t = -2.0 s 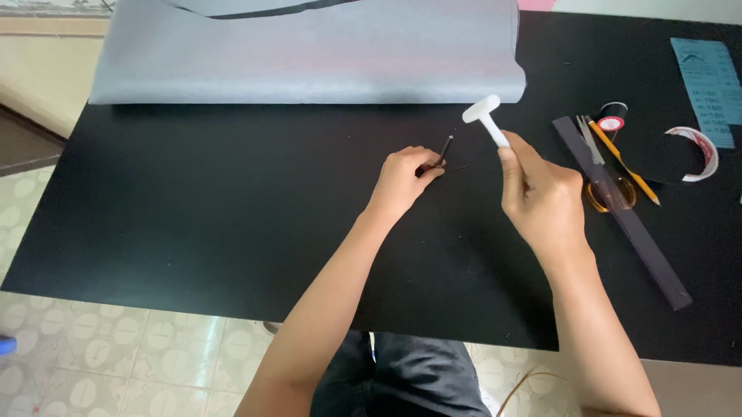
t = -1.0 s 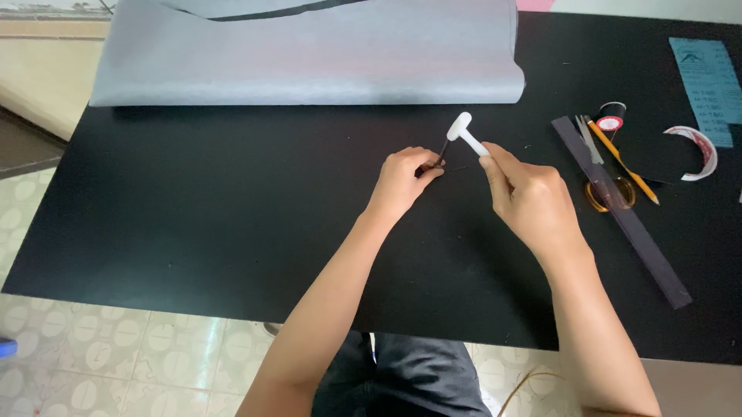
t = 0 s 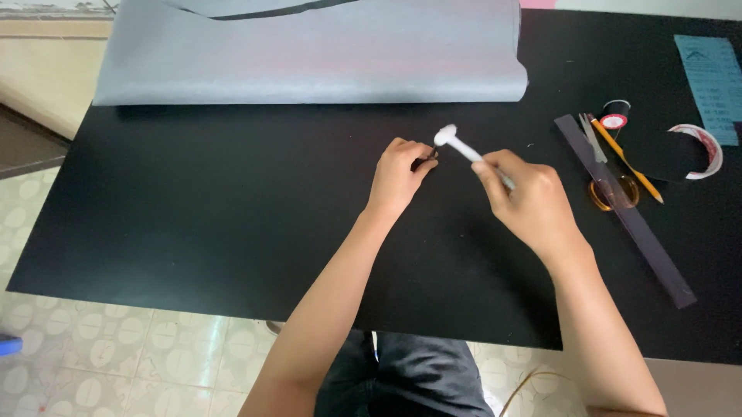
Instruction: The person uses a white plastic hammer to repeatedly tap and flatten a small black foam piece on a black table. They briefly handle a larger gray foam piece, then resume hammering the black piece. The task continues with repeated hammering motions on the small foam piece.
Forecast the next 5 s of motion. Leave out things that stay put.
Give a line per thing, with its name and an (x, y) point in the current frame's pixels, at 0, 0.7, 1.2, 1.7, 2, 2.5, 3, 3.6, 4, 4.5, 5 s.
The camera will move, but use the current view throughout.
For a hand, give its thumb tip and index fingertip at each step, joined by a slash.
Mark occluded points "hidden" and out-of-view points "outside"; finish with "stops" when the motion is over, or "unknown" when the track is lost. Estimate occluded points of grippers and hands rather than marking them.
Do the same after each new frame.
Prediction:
white plastic hammer: (465, 149) (480, 134) (487, 124) (483, 126) (484, 125) (506, 124) (462, 138) (457, 142) (449, 156) (456, 142) (523, 112)
thin black metal punch: (434, 152) (435, 135) (437, 135) (438, 135) (437, 135) (437, 136) (434, 138) (430, 141) (427, 143) (424, 145) (433, 138)
right hand: (482, 163)/(479, 170) (499, 166)/(495, 159) (506, 162)/(502, 138) (498, 164)/(486, 152) (501, 158)/(487, 154) (512, 169)/(495, 156) (480, 169)/(477, 169) (478, 172)/(470, 174) (473, 180)/(465, 180) (478, 174)/(471, 171) (509, 153)/(499, 143)

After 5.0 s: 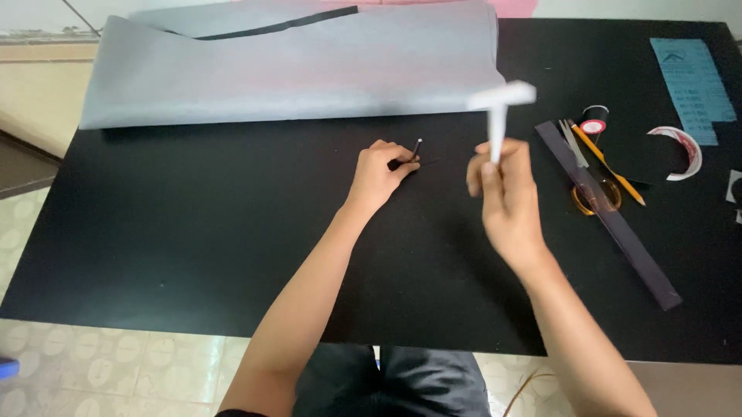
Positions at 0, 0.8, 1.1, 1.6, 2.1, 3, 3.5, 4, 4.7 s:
white plastic hammer: (497, 124) (417, 166) (406, 177) (425, 167) (444, 151) (469, 155) (414, 169) (418, 159) (394, 170)
thin black metal punch: (416, 149) hidden hidden hidden (430, 165) (435, 173) (429, 173) (430, 170) hidden
left hand: (418, 165)/(414, 161) (410, 172)/(417, 165) (409, 170)/(419, 164) (417, 170)/(420, 165) (422, 173)/(428, 165) (421, 173)/(429, 157) (425, 176)/(433, 170) (422, 173)/(420, 179) (419, 174)/(417, 172)
right hand: (487, 164)/(476, 155) (425, 157)/(429, 165) (418, 164)/(424, 172) (431, 146)/(437, 160) (442, 137)/(448, 158) (446, 166)/(453, 161) (427, 168)/(430, 160) (428, 161)/(434, 160) (423, 161)/(426, 164)

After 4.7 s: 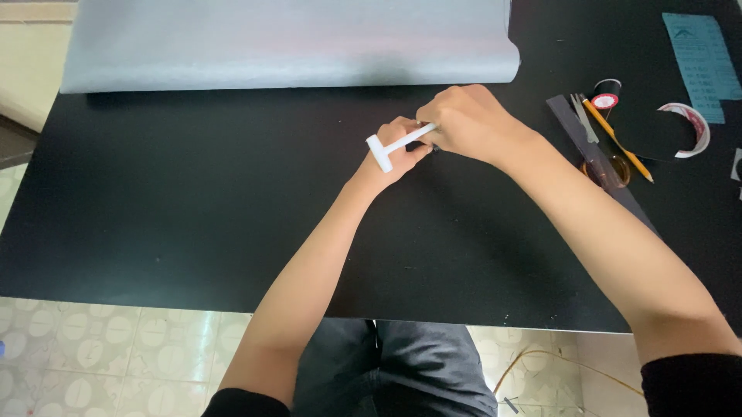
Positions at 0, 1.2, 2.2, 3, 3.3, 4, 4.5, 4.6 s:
white plastic hammer: (402, 141) (448, 122) (508, 84) (472, 109) (473, 107) (479, 109) (505, 96) (456, 123)
thin black metal punch: hidden (446, 138) (437, 111) (436, 117) (436, 116) (439, 114) (438, 115) (434, 126)
left hand: (426, 147)/(425, 145) (444, 155)/(443, 137) (435, 130)/(436, 125) stops
right hand: (433, 132)/(437, 135) (447, 127)/(448, 124) (514, 112)/(498, 98) (480, 136)/(479, 148) (479, 145)/(487, 152) (499, 133)/(485, 138) (516, 137)/(504, 134) (479, 156)/(481, 151)

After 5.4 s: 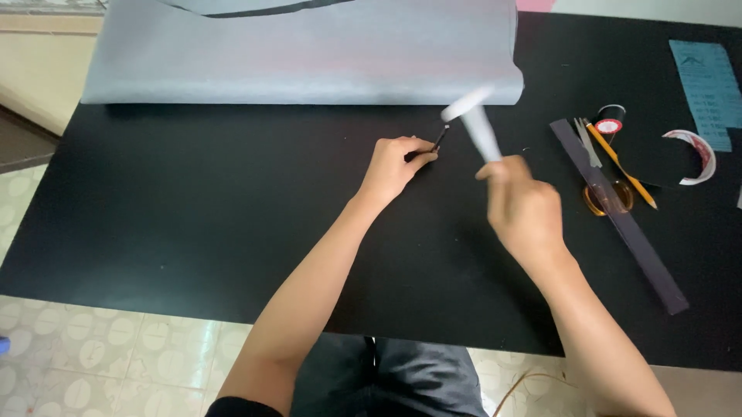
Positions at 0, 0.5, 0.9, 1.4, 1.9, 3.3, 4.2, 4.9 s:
white plastic hammer: (479, 130) (503, 120) (461, 141) (483, 127) (469, 120) (431, 129) (430, 137) (466, 127)
thin black metal punch: (441, 139) (440, 137) (436, 142) (443, 142) (456, 147) hidden hidden (446, 159)
left hand: (437, 155)/(438, 148) (437, 156)/(438, 148) (436, 155)/(438, 147) (437, 156)/(440, 150) (446, 168)/(450, 161) (434, 161)/(445, 157) (431, 164)/(438, 161) (437, 166)/(443, 158)
right hand: (494, 167)/(483, 176) (515, 166)/(497, 165) (481, 173)/(486, 188) (506, 163)/(492, 138) (448, 156)/(453, 142) (433, 146)/(447, 155) (428, 149)/(440, 160) (446, 139)/(454, 152)

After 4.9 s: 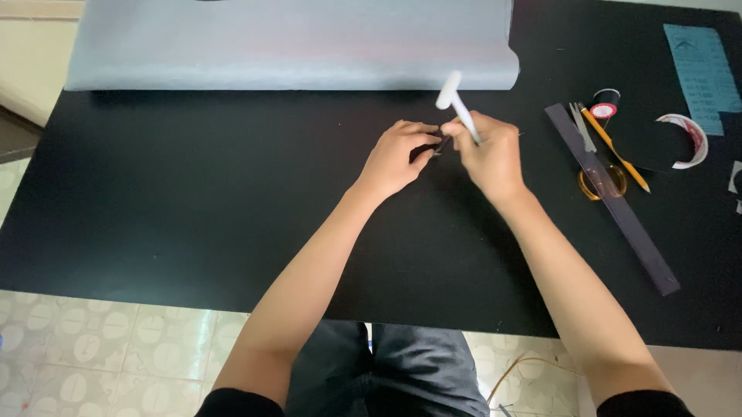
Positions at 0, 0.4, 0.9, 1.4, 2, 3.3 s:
white plastic hammer: (461, 111) (489, 109) (430, 130) (401, 119) (405, 116) (473, 113)
thin black metal punch: (442, 145) (448, 144) (438, 143) (428, 142) (429, 141) (441, 120)
left hand: (433, 153)/(438, 144) (429, 149)/(437, 139) (422, 144)/(423, 136) (420, 144)/(424, 138) (420, 146)/(423, 139) (438, 140)/(443, 132)
right hand: (442, 124)/(450, 137) (456, 126)/(462, 129) (433, 139)/(435, 138) (420, 124)/(435, 131) (425, 126)/(428, 126) (481, 132)/(472, 125)

